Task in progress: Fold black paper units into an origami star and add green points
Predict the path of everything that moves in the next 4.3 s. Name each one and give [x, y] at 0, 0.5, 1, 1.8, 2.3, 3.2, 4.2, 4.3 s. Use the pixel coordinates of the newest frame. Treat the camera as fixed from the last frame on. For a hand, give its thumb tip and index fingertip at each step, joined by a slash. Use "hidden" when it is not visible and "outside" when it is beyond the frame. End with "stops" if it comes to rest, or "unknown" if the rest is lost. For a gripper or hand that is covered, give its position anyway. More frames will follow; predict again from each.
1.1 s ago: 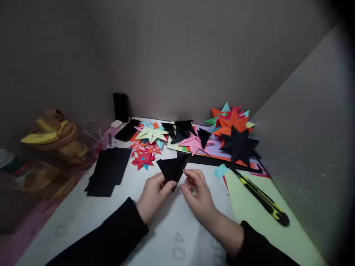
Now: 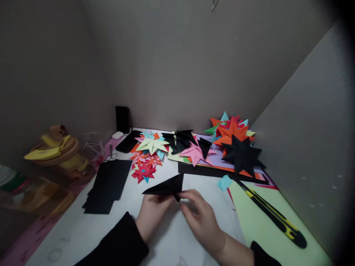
folded black paper unit: [169, 187] [169, 181] [171, 183] [173, 188] [188, 187] [195, 186] [191, 179] [191, 179]
left hand: [173, 196]/[174, 195] [181, 198]/[176, 209] [181, 199]/[180, 202] [183, 199]/[181, 202] [179, 195]/[183, 192] [178, 206]/[187, 202] [176, 197]/[175, 198] [178, 198]/[174, 198]
right hand: [185, 205]/[180, 198] [181, 198]/[188, 196] [179, 204]/[185, 211] [176, 208]/[185, 213] [183, 195]/[185, 195] [187, 194]/[190, 192] [187, 195]/[187, 193] [186, 195]/[186, 194]

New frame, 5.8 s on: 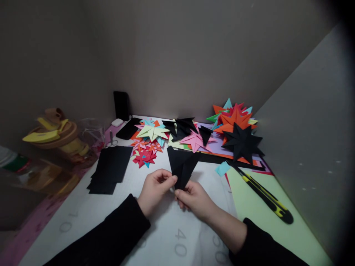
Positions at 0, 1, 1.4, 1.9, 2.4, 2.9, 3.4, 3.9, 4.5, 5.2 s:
folded black paper unit: [182, 164] [184, 165] [185, 165] [180, 166] [180, 167] [175, 168] [173, 172] [180, 165] [180, 164] [172, 158]
left hand: [178, 177]/[173, 182] [178, 176]/[175, 182] [181, 178]/[177, 183] [179, 174]/[173, 180] [183, 182]/[179, 172] [179, 173]/[178, 170] [151, 150]/[152, 143] [176, 172]/[172, 188] [182, 178]/[174, 189] [168, 166]/[163, 177]

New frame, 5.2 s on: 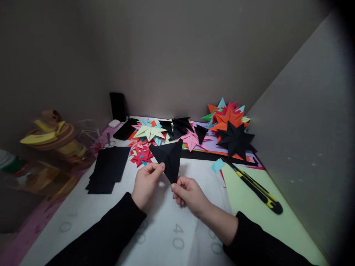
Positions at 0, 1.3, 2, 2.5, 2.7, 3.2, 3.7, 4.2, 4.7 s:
folded black paper unit: [169, 157] [172, 167] [176, 176] [177, 176] [171, 181] [165, 199] [175, 174] [178, 169] [182, 163]
left hand: [165, 164]/[161, 175] [173, 173]/[170, 175] [176, 178]/[176, 174] [167, 169]/[160, 155] [168, 167]/[164, 162] [173, 180]/[175, 167] [166, 176]/[170, 169] [164, 175]/[166, 174] [172, 172]/[166, 175]
right hand: [170, 185]/[177, 192] [176, 178]/[178, 183] [197, 166]/[184, 173] [187, 168]/[190, 168] [183, 186]/[181, 180] [174, 195]/[170, 193] [182, 177]/[181, 173] [183, 177]/[185, 176] [187, 169]/[192, 173]

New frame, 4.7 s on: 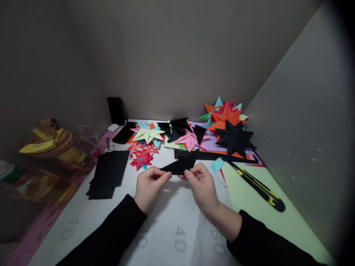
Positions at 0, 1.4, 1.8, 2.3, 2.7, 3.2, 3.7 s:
folded black paper unit: [181, 165] [172, 186] [172, 188] [173, 191] [167, 182] [162, 175] [160, 171]
left hand: [171, 174]/[165, 177] [176, 182]/[175, 178] [178, 182]/[176, 178] [179, 182]/[176, 179] [170, 173]/[167, 170] [164, 165]/[161, 163] [160, 162]/[157, 160]
right hand: [185, 170]/[191, 174] [179, 178]/[180, 176] [180, 178]/[181, 181] [177, 181]/[185, 191] [172, 186]/[178, 195] [172, 184]/[170, 191] [173, 187]/[175, 193]

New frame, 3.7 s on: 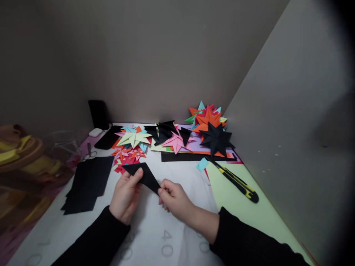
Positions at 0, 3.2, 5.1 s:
folded black paper unit: [145, 177] [158, 199] [157, 199]
bunch of paper stars topped by a pale green star: [134, 137] [135, 144] [127, 118]
left hand: [145, 167]/[142, 165] [126, 134]/[121, 136] [120, 127]/[116, 130]
right hand: [160, 191]/[162, 197] [160, 181]/[165, 189] [159, 182]/[164, 189]

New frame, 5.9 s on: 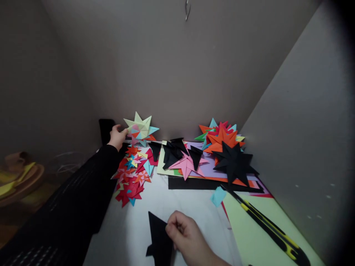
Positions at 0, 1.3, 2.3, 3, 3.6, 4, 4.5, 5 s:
folded black paper unit: [160, 242] [165, 241] [166, 253] [162, 222] [170, 240] [162, 216] [169, 211] [159, 229]
left hand: [128, 130]/[123, 127] [163, 230]/[153, 246] [160, 231]/[162, 211] [154, 221]/[155, 202] [152, 217]/[156, 215] [140, 209]/[138, 213] [156, 222]/[154, 229] [143, 220]/[151, 214]
right hand: [165, 224]/[169, 233] [171, 222]/[179, 236] [168, 228]/[177, 240] [175, 225]/[172, 205] [177, 217]/[179, 213] [165, 232]/[167, 221] [176, 217]/[182, 211] [182, 213]/[178, 217]

